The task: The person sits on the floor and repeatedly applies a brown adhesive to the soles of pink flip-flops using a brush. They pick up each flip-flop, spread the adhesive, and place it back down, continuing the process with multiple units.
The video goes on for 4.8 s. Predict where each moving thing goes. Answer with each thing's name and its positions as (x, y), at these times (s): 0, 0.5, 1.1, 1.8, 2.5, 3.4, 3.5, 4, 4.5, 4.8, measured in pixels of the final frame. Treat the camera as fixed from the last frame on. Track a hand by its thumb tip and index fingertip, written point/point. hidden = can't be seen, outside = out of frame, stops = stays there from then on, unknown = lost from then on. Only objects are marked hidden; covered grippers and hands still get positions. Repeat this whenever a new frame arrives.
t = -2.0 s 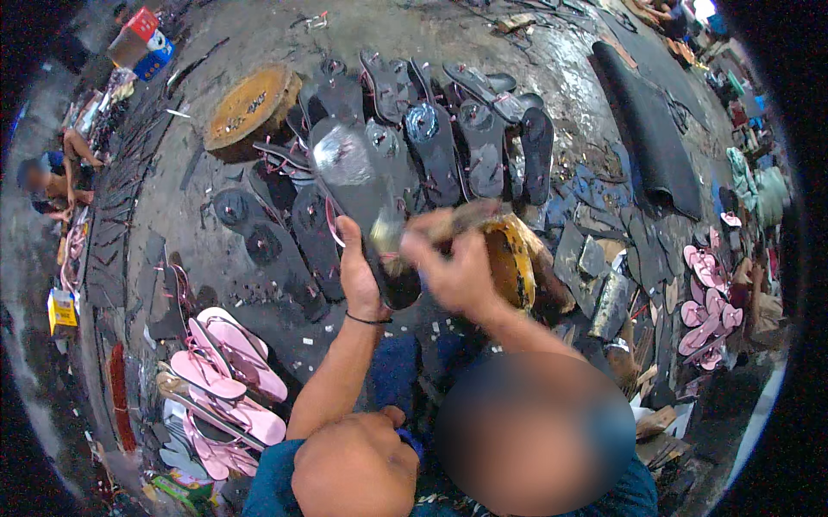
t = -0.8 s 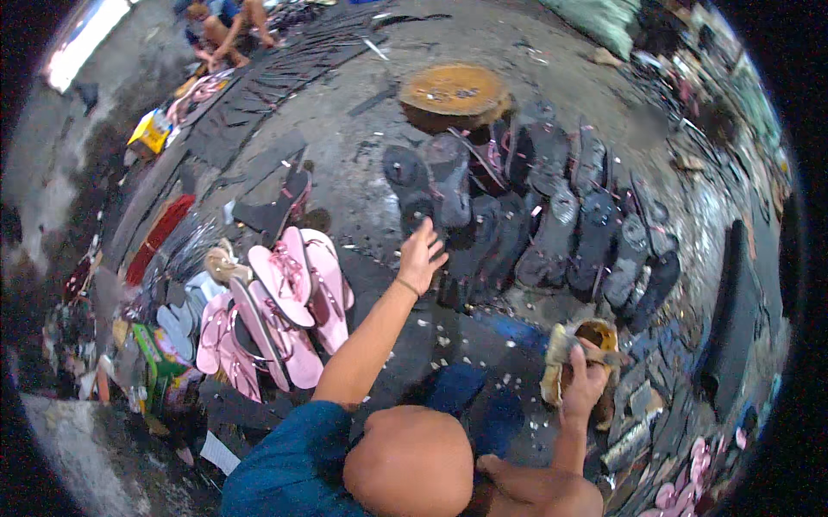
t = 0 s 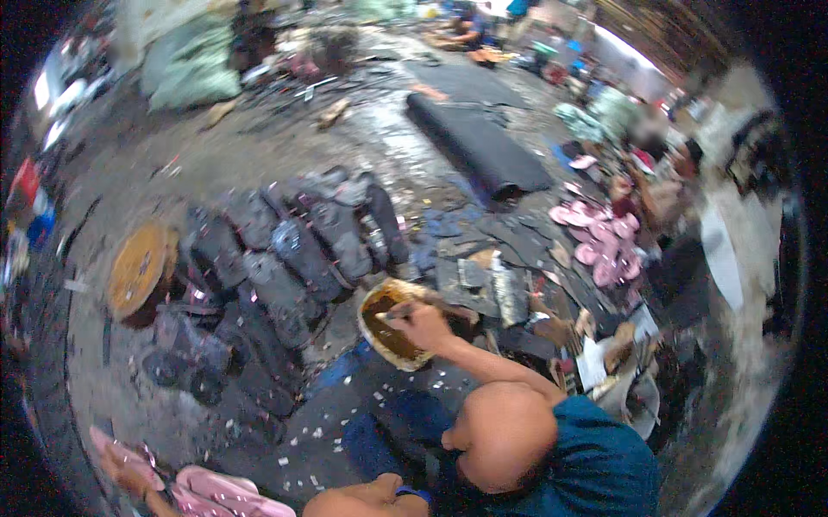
wooden-handled glue brush: (404, 311) (437, 335) (428, 316) (341, 321) (354, 317) (341, 316) (343, 315) (331, 340) (365, 355) (391, 330)
pink flip-flop with black sole: (126, 458) (360, 445) (360, 423) (344, 392) (320, 421) (262, 349) (260, 349) (286, 356) (187, 290) (186, 291)
left hand: (120, 452)/(97, 443) (336, 440)/(317, 418) (400, 436)/(392, 409) (293, 368)/(312, 353) (291, 426)/(325, 403) (237, 365)/(266, 343) (236, 366)/(263, 342) (269, 360)/(305, 341) (180, 323)/(191, 305) (188, 388)/(189, 385)
right hand: (394, 322)/(398, 312) (436, 355)/(443, 335) (438, 309)/(425, 310) (331, 345)/(332, 333) (355, 310)/(347, 315) (328, 333)/(330, 323) (325, 338)/(327, 327) (323, 366)/(322, 353) (355, 370)/(352, 360) (380, 339)/(377, 330)

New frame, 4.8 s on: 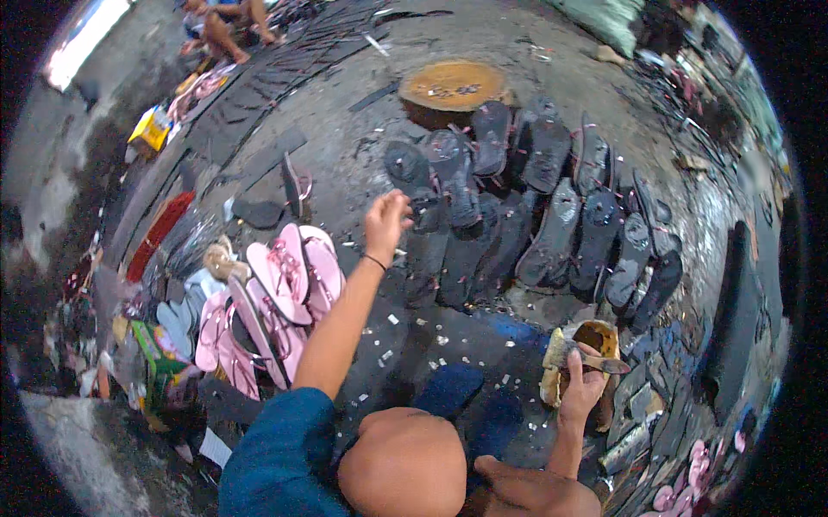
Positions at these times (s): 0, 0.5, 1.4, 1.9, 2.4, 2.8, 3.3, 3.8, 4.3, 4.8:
wooden-handled glue brush: (585, 358) (590, 378) (561, 433) (577, 352) (559, 324) (598, 311) (581, 316) (560, 308) (552, 313) (562, 307)
pink flip-flop with black sole: (295, 185) (295, 185) (433, 357) (446, 343) (483, 330) (493, 327) (467, 350) (515, 246) (514, 246) (505, 255)
left hand: (398, 197)/(399, 195) (315, 212)/(300, 198) (479, 327)/(492, 318) (491, 345)/(489, 317) (501, 295)/(518, 298) (502, 294)/(516, 289) (442, 320)/(474, 334) (495, 236)/(535, 262) (490, 236)/(533, 260) (485, 255)/(504, 257)
right hand: (573, 353)/(578, 344) (586, 376)/(590, 370) (559, 434)/(573, 428) (572, 357)/(575, 345) (548, 322)/(557, 313) (568, 308)/(577, 300) (584, 312)/(576, 307) (546, 306)/(556, 299) (550, 304)/(557, 297) (539, 310)/(546, 300)

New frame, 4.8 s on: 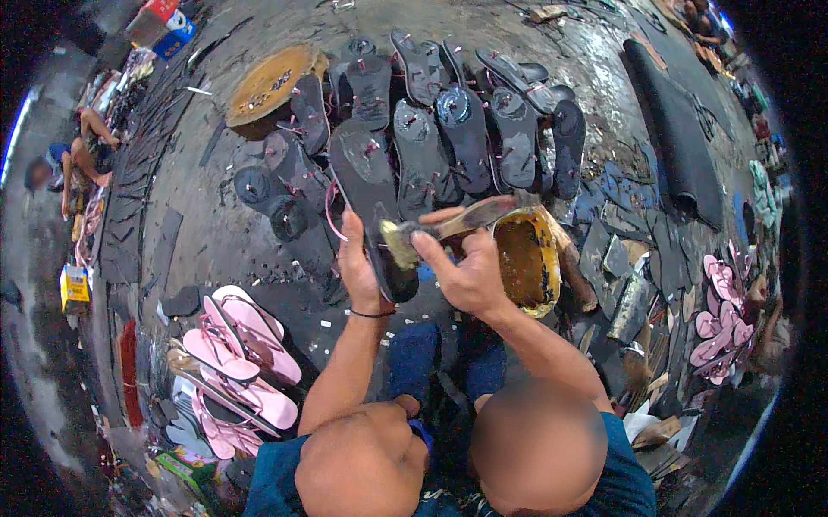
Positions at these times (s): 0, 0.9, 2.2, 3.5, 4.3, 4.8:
wooden-handled glue brush: (444, 227) (560, 235) (559, 285) (463, 256) (480, 219) (415, 251)
pink flip-flop with black sole: (373, 207) (265, 255) stops
pink flip-flop with black sole: (220, 354) (220, 354) (382, 306) (420, 280) (397, 288) (376, 189)
left hand: (346, 221)/(370, 210) (252, 297)/(222, 293) (377, 320)/(359, 316) (380, 240)/(409, 233) (358, 279)/(411, 276) (354, 206)/(413, 211)
right hand: (417, 245)/(423, 230) (550, 236)/(555, 226) (571, 278)/(558, 271) (443, 250)/(453, 235) (459, 223)/(460, 215) (422, 233)/(429, 218)

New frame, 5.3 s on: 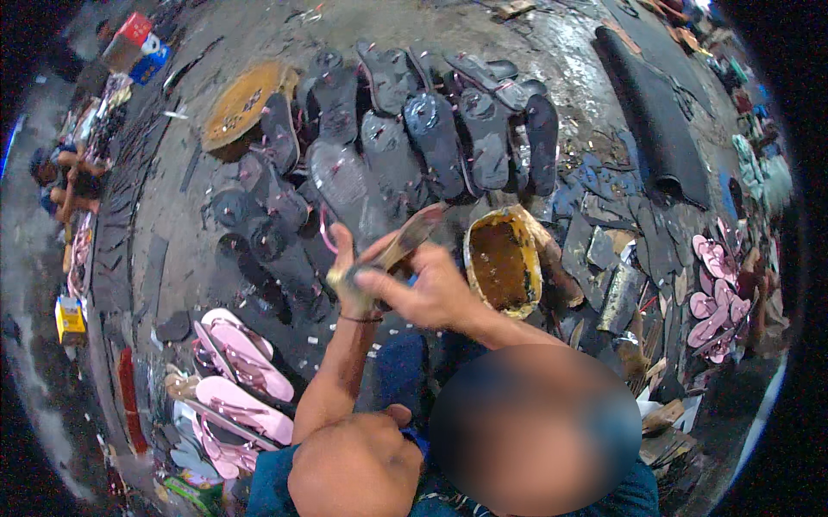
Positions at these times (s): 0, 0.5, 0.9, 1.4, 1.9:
wooden-handled glue brush: (386, 256) (592, 197) (613, 201) (541, 267) (464, 244)
pink flip-flop with black sole: (354, 207) (573, 130) (581, 163) stops
pink flip-flop with black sole: (252, 362) (252, 362) (246, 366) (372, 345) (407, 310)
left hand: (316, 230)/(369, 225) (270, 306)/(245, 297) (230, 360)/(210, 358) (391, 359)/(372, 329) (378, 259)/(408, 250)
right hand: (379, 269)/(383, 254) (566, 194)/(571, 201) (589, 197)/(597, 198) (535, 280)/(551, 269) (445, 263)/(451, 244)

